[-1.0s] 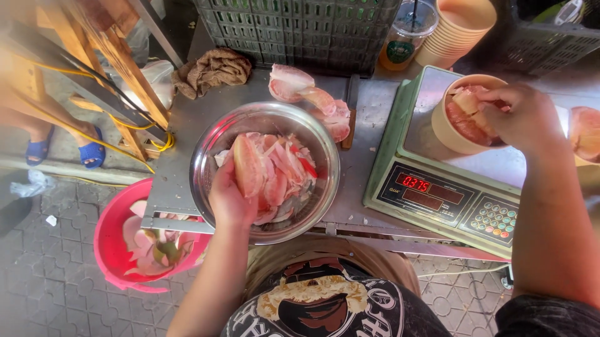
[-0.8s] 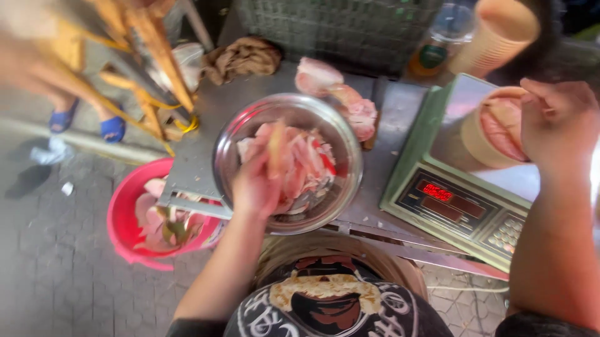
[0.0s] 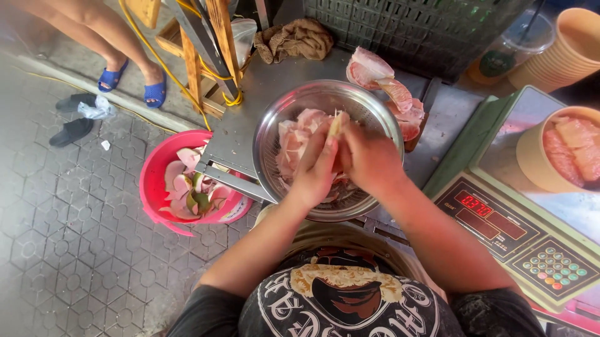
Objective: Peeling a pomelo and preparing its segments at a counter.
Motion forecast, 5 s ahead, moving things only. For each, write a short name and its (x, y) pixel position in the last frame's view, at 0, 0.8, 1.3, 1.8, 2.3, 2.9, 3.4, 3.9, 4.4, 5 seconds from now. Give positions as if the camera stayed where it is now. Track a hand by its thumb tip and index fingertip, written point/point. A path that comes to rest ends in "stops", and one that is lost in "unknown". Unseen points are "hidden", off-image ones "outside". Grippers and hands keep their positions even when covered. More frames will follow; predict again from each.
pink pomelo segment: (336, 131) (316, 132) (309, 121) (323, 126) (236, 104) (325, 150) (318, 136) (323, 133) (311, 133) (308, 130)
whitish pomelo membrane: hidden hidden hidden hidden hidden hidden hidden hidden (341, 138) (361, 169)
left hand: (332, 142)/(339, 123) (295, 111)/(316, 107) (302, 112)/(313, 104) (323, 127)/(330, 119) (221, 99)/(230, 89) (321, 165)/(320, 111) (296, 123)/(324, 107) (321, 131)/(324, 116) (288, 112)/(315, 108) (286, 103)/(310, 107)
right hand: (339, 137)/(346, 132) (335, 129)/(338, 135) (328, 152)/(330, 155) (333, 147)/(337, 138) (332, 160)/(331, 174) (341, 162)/(330, 131) (327, 151)/(335, 128) (330, 142)/(332, 139) (356, 130)/(350, 130) (366, 176)/(364, 158)

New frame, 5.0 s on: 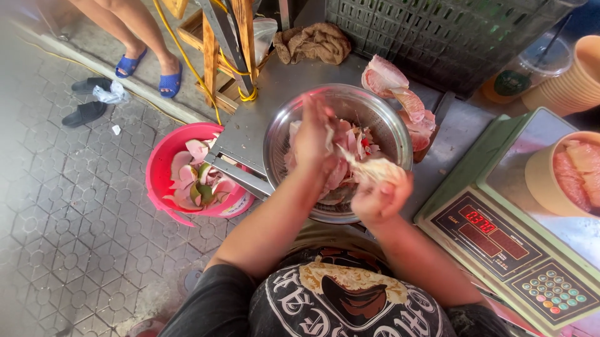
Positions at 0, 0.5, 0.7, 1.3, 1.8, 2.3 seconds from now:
pink pomelo segment: (325, 129) (314, 122) (319, 122) (331, 127) (339, 119) (318, 116)
whitish pomelo membrane: (378, 171) (341, 147) hidden hidden hidden hidden
left hand: (307, 100)/(329, 107) (292, 101)/(314, 109) (301, 108)/(319, 106) (313, 109)/(336, 107) (324, 98)/(347, 97) (291, 98)/(319, 97)
right hand: (383, 179)/(381, 161) (343, 158)/(357, 161) (327, 156)/(340, 153) (346, 160)/(348, 173) (365, 174)/(364, 185) (349, 161)/(354, 159)

